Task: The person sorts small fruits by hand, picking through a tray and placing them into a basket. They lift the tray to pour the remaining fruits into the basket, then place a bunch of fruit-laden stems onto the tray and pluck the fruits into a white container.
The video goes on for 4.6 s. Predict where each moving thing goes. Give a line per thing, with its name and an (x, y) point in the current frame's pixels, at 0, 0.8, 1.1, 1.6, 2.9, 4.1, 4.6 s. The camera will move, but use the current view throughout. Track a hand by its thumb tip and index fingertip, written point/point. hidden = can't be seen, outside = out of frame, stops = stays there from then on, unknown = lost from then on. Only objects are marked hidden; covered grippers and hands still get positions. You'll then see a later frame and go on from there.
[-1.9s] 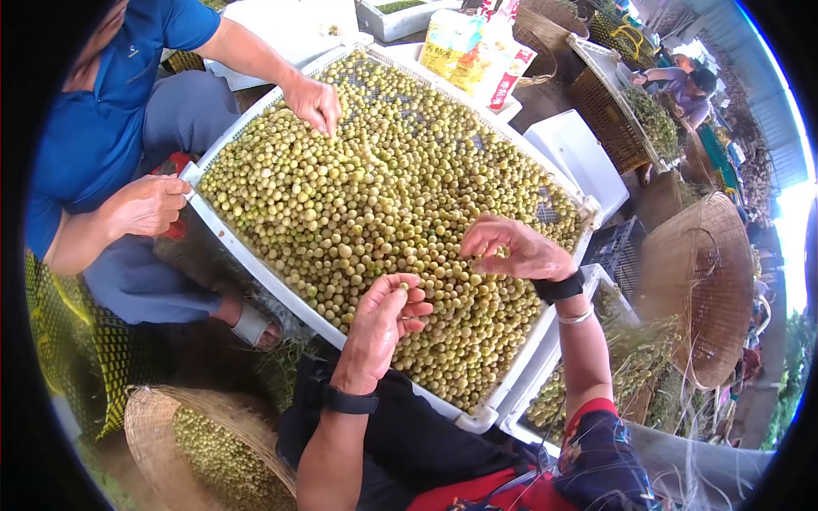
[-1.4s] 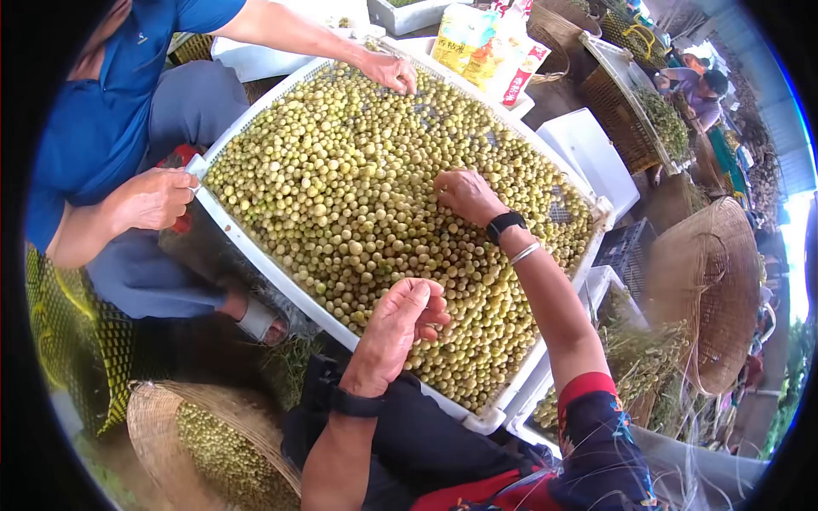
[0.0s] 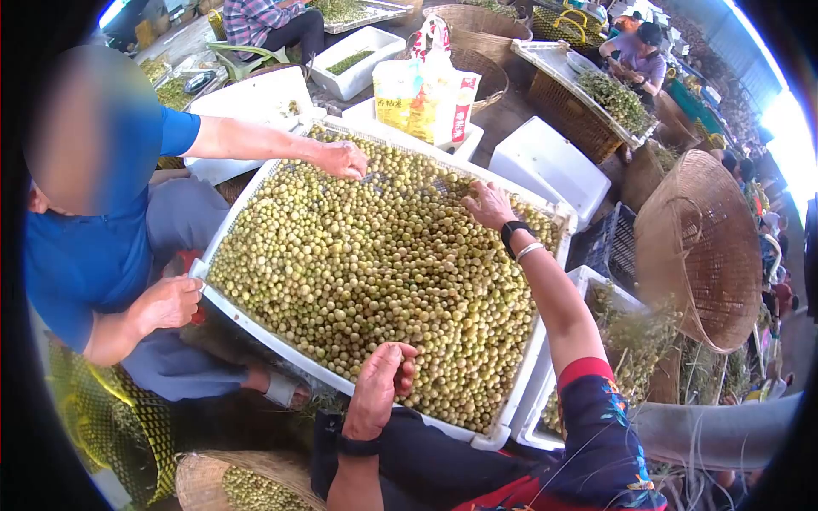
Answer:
left hand: (397, 347)/(413, 356) (403, 348)/(418, 355) (405, 348)/(420, 356) (405, 347)/(419, 355) (385, 345)/(397, 348) (369, 335)/(382, 332) (356, 335)/(369, 330)
right hand: (465, 201)/(472, 185) (421, 200)/(420, 186) (427, 240)/(428, 228) (445, 319)/(431, 302) (427, 302)/(425, 301) (418, 324)/(405, 308) (495, 245)/(499, 225)

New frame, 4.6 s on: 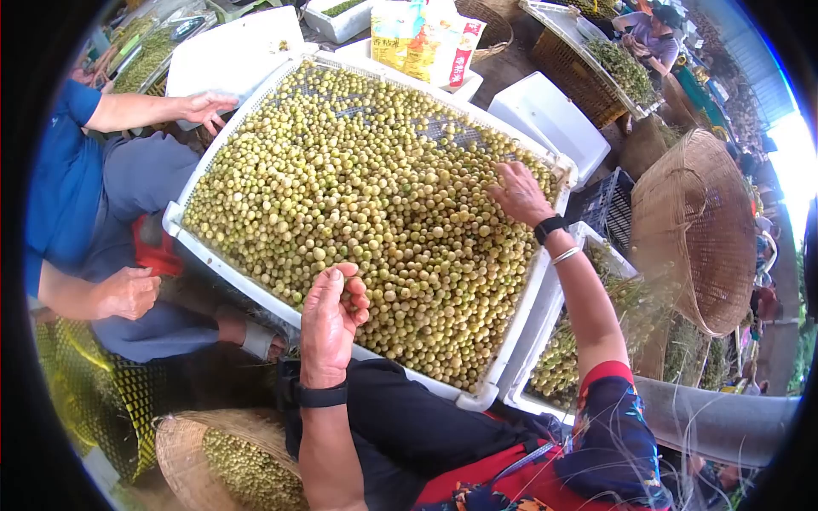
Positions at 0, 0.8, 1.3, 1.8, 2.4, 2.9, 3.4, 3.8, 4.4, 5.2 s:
handful of small green fruits: hidden (348, 289) (394, 317) (361, 305) hidden hidden (339, 336) (338, 317) (324, 322) (338, 317)
left hand: (335, 273)/(350, 269) (333, 271)/(351, 266) (386, 290)/(395, 289) (349, 289)/(366, 293) (437, 328)/(442, 340) (448, 343)/(450, 357) (327, 315)/(340, 312) (311, 296)/(333, 294) (308, 296)/(319, 301) (320, 288)/(335, 296)
right hand: (492, 187)/(498, 167) (396, 203)/(401, 202) (410, 307)/(408, 296) (450, 166)/(442, 164) (383, 212)/(373, 205) (433, 221)/(424, 220) (333, 252)/(332, 245) (340, 270)/(325, 267) (335, 287)/(322, 275) (427, 202)/(422, 204)

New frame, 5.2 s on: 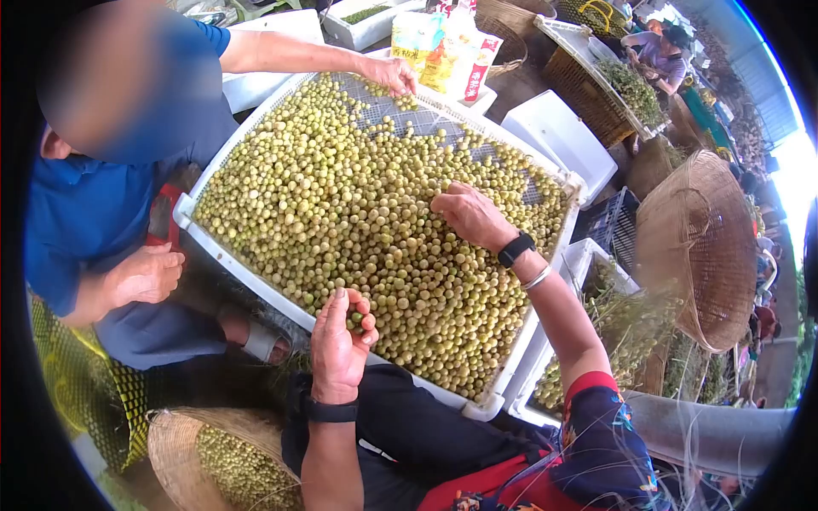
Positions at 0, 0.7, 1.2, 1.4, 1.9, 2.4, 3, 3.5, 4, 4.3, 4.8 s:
handful of small green fruits: (355, 319) (374, 315) (396, 307) (398, 316) (390, 315) (388, 311) (376, 303) (379, 299) (386, 303) stops
left hand: (339, 289)/(353, 298) (363, 286)/(376, 294) (380, 279)/(397, 287) (391, 285)/(405, 294) (382, 286)/(398, 298) (381, 285)/(397, 295) (350, 279)/(377, 280) (355, 276)/(383, 273) (370, 277)/(393, 278) (374, 281)/(394, 280) (379, 280)/(396, 279)
right hand: (445, 212)/(440, 213) (425, 215)/(425, 214) (390, 221)/(388, 208) (378, 199)/(383, 183) (458, 167)/(454, 164) (453, 158)/(455, 160) (391, 192)/(386, 190) (392, 181)/(390, 172) (445, 226)/(441, 220) (433, 212)/(444, 206) (445, 170)/(445, 169)

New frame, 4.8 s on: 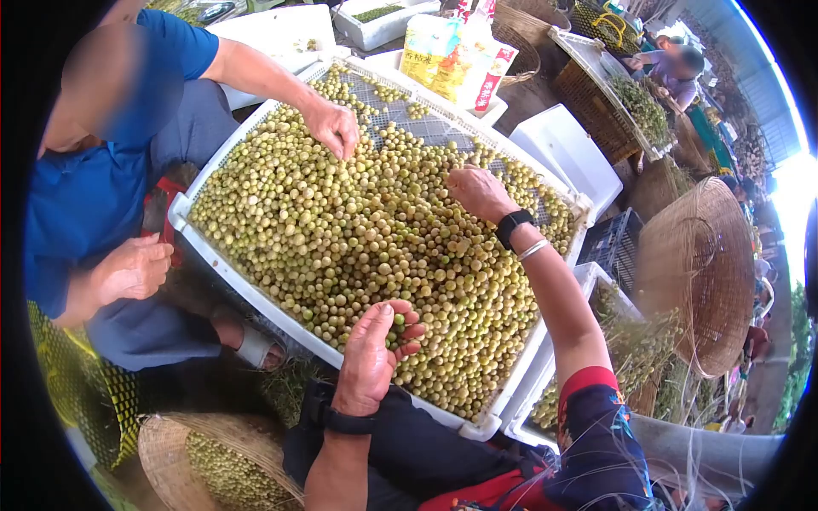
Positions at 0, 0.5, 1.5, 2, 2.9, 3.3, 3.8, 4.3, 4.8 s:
handful of small green fruits: (396, 330) (398, 331) (399, 333) (386, 334) (362, 336) (355, 328) (474, 402) (559, 440) hidden
left hand: (386, 307)/(403, 306) (389, 309)/(407, 308) (394, 312)/(409, 311) (377, 311)/(392, 308) (350, 312)/(367, 305) (336, 306)/(353, 298) (483, 419)/(483, 403) (557, 457)/(565, 446) (486, 447)/(490, 445)
right hand: (456, 187)/(455, 186) (459, 182)/(462, 180) (409, 222)/(408, 221) (415, 214)/(427, 220) (435, 221)/(461, 166) (442, 254)/(431, 268) (443, 372)/(416, 374) (560, 423)/(548, 433) (555, 433)/(552, 431)

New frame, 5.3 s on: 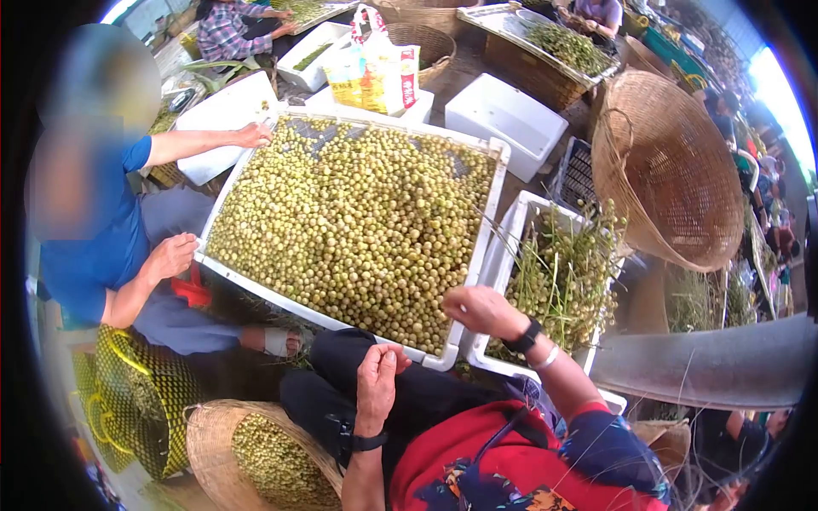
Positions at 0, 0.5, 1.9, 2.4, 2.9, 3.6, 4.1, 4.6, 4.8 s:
left hand: (391, 351)/(400, 351) (341, 355)/(352, 354) (340, 337)/(351, 335) (370, 361)/(381, 357) (361, 357)/(373, 353) (373, 369)/(387, 368) (368, 364)/(380, 361) (349, 377)/(361, 370) (353, 381)/(366, 376)
right hand: (449, 310)/(454, 309) (428, 192)/(441, 178) (366, 194)/(367, 196) (297, 315)/(280, 316) (295, 280)/(295, 283) (271, 320)/(248, 316) (302, 283)/(305, 285) (283, 284)/(279, 281) (293, 323)/(280, 327)

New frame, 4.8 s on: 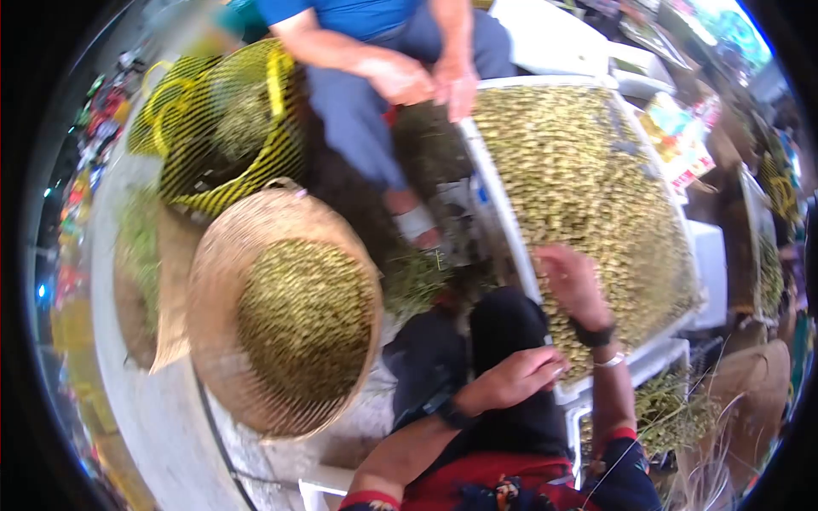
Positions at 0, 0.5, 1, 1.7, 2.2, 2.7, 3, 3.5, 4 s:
left hand: (559, 365)/(564, 369) (419, 404)/(434, 396) (546, 382)/(554, 370) (531, 365)/(545, 364) (539, 338)/(546, 336) (554, 343)/(547, 340) (552, 340)/(546, 343) (551, 342)/(548, 335) (566, 344)/(560, 340)
right hand: (548, 262)/(537, 252) (617, 354)/(618, 348) (614, 380)/(616, 383) (620, 272)/(617, 267) (593, 244)/(599, 248) (614, 285)/(614, 285) (629, 348)/(643, 348) (671, 315)/(668, 316) (671, 317)/(665, 330)

